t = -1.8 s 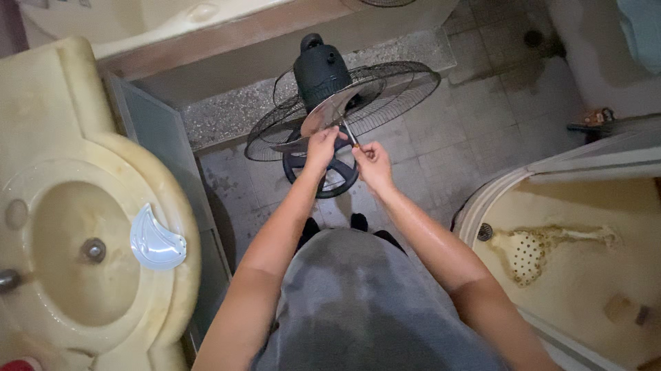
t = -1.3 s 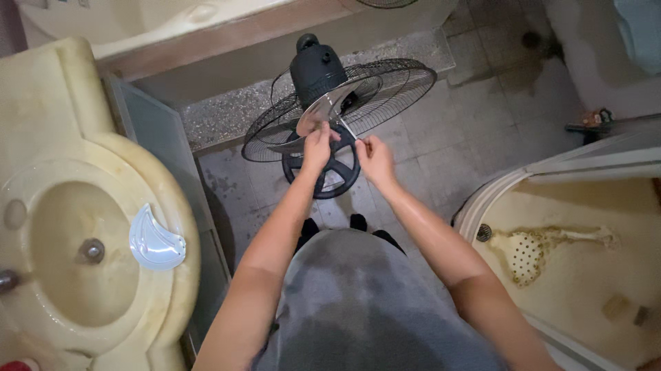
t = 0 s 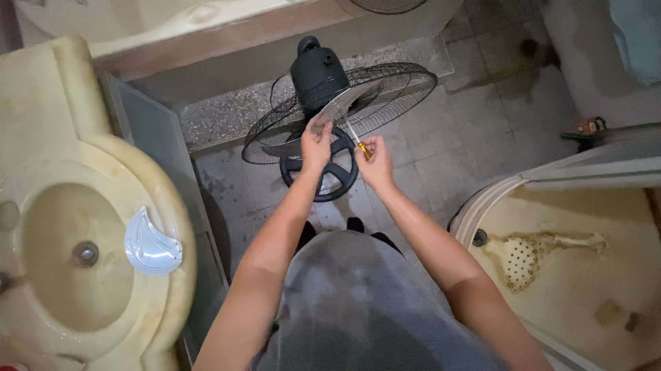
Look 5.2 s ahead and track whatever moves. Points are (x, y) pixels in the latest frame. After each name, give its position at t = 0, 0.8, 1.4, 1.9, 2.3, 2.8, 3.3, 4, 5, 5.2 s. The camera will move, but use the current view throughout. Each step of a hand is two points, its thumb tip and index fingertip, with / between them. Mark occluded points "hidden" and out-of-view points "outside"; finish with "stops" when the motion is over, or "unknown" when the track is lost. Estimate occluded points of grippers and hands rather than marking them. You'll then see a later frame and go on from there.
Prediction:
left hand: (330, 123)/(327, 114) (329, 120)/(330, 118) (331, 121)/(332, 115) (329, 120)/(330, 117) (330, 121)/(331, 117) (329, 122)/(330, 119) (329, 120)/(330, 123) (332, 121)/(335, 118) (332, 124)/(333, 130) (332, 125)/(332, 132)
right hand: (357, 147)/(364, 142) (357, 143)/(351, 146) (362, 142)/(352, 149) (355, 145)/(355, 152) (358, 144)/(355, 151) (354, 147)/(351, 155) (355, 149)/(359, 140) (354, 137)/(351, 145) (356, 145)/(357, 151) (360, 142)/(360, 153)

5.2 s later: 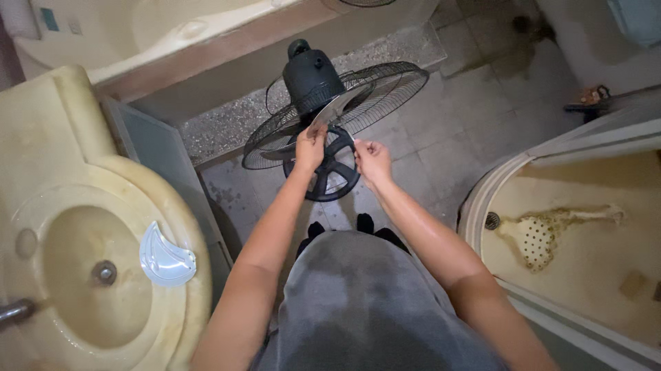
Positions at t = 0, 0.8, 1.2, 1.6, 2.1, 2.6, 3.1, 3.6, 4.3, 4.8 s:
yellow-handled screwdriver: (353, 141) (349, 137) (345, 135) (344, 131) (352, 134) (350, 143) (357, 144) (263, 225) outside outside
dusty metal fan rotor with blades: (330, 114) (332, 114) (326, 111) (326, 109) (325, 113) (317, 134) (320, 140) stops
left hand: (326, 124)/(327, 131) (325, 127)/(327, 120) (321, 122)/(321, 113) (319, 120)/(322, 111) (321, 123)/(323, 119) (305, 137)/(313, 139) (305, 152)/(310, 149) (247, 245)/(248, 238) outside outside
right hand: (356, 138)/(357, 148) (348, 143)/(347, 129) (344, 138)/(341, 133) (343, 135)/(340, 130) (349, 141)/(352, 140) (348, 145)/(349, 121) (353, 147)/(345, 124) (267, 231)/(261, 224) outside outside

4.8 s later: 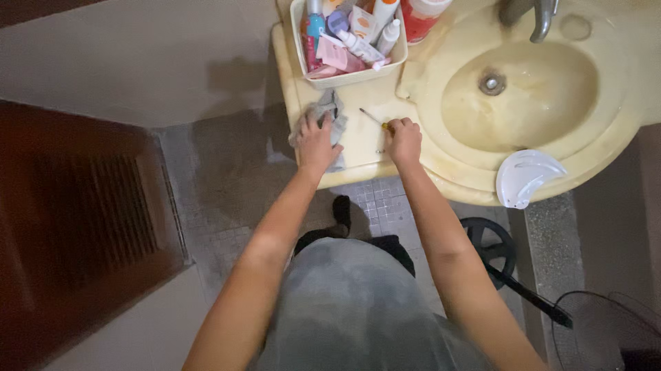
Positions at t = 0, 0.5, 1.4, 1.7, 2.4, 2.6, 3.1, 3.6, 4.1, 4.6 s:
pale crescent-shaped fan blade: (525, 175) (525, 175) (523, 175) (519, 174) (562, 213) (550, 221) (549, 248) (570, 250) (586, 268) (584, 270)
grey cleaning cloth: (321, 121) (344, 138) (549, 221) (529, 199) (614, 207) (609, 217) (583, 237) outside outside outside
left hand: (339, 150)/(326, 115) (343, 135)/(340, 112) (496, 182)/(484, 171) (493, 175)/(485, 171) (571, 183)/(562, 183) (568, 191)/(554, 194) (550, 207)/(540, 208) (570, 212)/(558, 212) (590, 234)/(578, 237) (588, 238)/(578, 240)
right hand: (388, 132)/(389, 126) (379, 147)/(396, 116) (551, 215)/(572, 207) (526, 200)/(544, 186) (582, 220)/(635, 208) (586, 225)/(634, 220) (538, 238)/(567, 239) outside (615, 289)/outside (612, 288)/(658, 288)

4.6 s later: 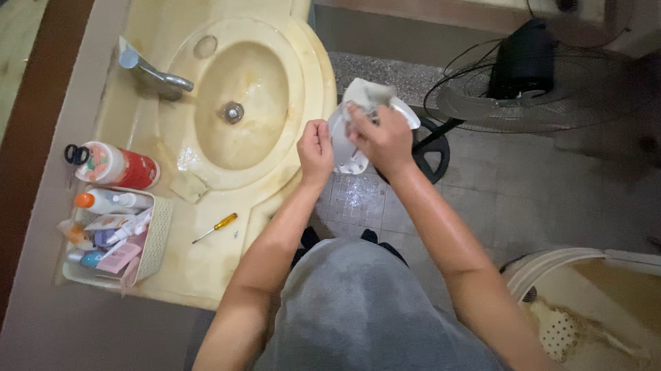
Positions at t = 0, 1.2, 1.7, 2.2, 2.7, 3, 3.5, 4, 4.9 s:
pale crescent-shaped fan blade: (353, 132) (358, 123) (364, 130) (344, 95) (354, 130) (359, 130) (342, 107) (346, 109) (364, 117)
grey cleaning cloth: (367, 100) (395, 91) (379, 90) (407, 108) (421, 166) (428, 160) (409, 98) (372, 111) (355, 98)
left hand: (325, 124)/(328, 129) (325, 118)/(325, 123) (336, 119)/(338, 124) (302, 109)/(306, 116) (319, 104)/(323, 106) (336, 109)/(336, 119) (313, 100)/(316, 123) (321, 112)/(330, 133) (336, 120)/(345, 123)
right hand: (356, 129)/(351, 108) (392, 101)/(400, 83) (377, 103)/(388, 75) (415, 109)/(414, 95) (380, 144)/(378, 139) (382, 142)/(381, 127) (398, 110)/(411, 88) (350, 136)/(343, 112) (346, 133)/(342, 106)

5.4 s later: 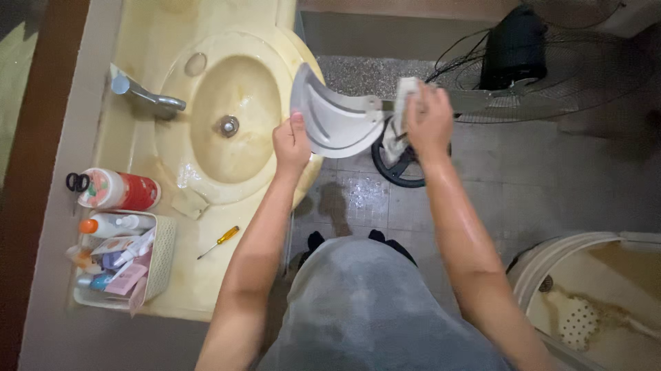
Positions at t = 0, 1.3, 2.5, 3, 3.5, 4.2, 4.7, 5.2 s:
pale crescent-shaped fan blade: (330, 121) (358, 144) (356, 138) (342, 122) (353, 119) (352, 110) (384, 110) (372, 125)
grey cleaning cloth: (403, 115) (368, 93) (411, 74) (377, 106) (397, 109) (399, 110) (350, 113) (400, 95)
left hand: (297, 114)/(302, 135) (341, 121)/(336, 140) (339, 125)/(332, 143) (317, 115)/(316, 133) (297, 98)/(318, 110) (314, 112)/(328, 119) (348, 142)/(348, 136) (346, 139)/(340, 148)
right hand: (411, 96)/(420, 78) (365, 115)/(358, 86) (401, 91)/(412, 64) (392, 132)/(394, 105) (404, 127)/(398, 116) (399, 135)/(407, 103) (332, 150)/(333, 118) (391, 101)/(401, 84)

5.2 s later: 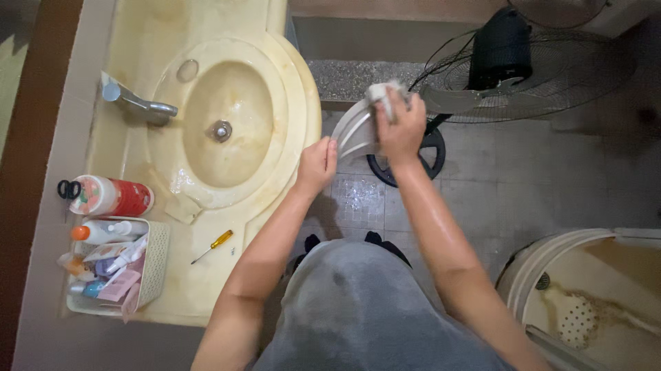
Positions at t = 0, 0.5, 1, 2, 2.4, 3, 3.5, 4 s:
pale crescent-shaped fan blade: (358, 129) (383, 110) (358, 121) (366, 144) (385, 110) (355, 125) (351, 139) (356, 137)
grey cleaning cloth: (385, 99) (348, 101) (407, 91) (419, 104) (417, 137) (426, 109) (352, 108) (408, 81)
left hand: (334, 143)/(329, 153) (336, 138)/(336, 145) (320, 136)/(323, 151) (338, 142)/(329, 148) (345, 130)/(315, 94) (320, 124)/(317, 129) (316, 131)/(318, 137) (316, 131)/(315, 141)
right hand: (376, 106)/(386, 89) (338, 136)/(336, 105) (404, 91)/(408, 77) (447, 88)/(420, 93) (408, 112)/(413, 119) (429, 113)/(429, 98) (355, 128)/(354, 108) (391, 117)/(408, 83)

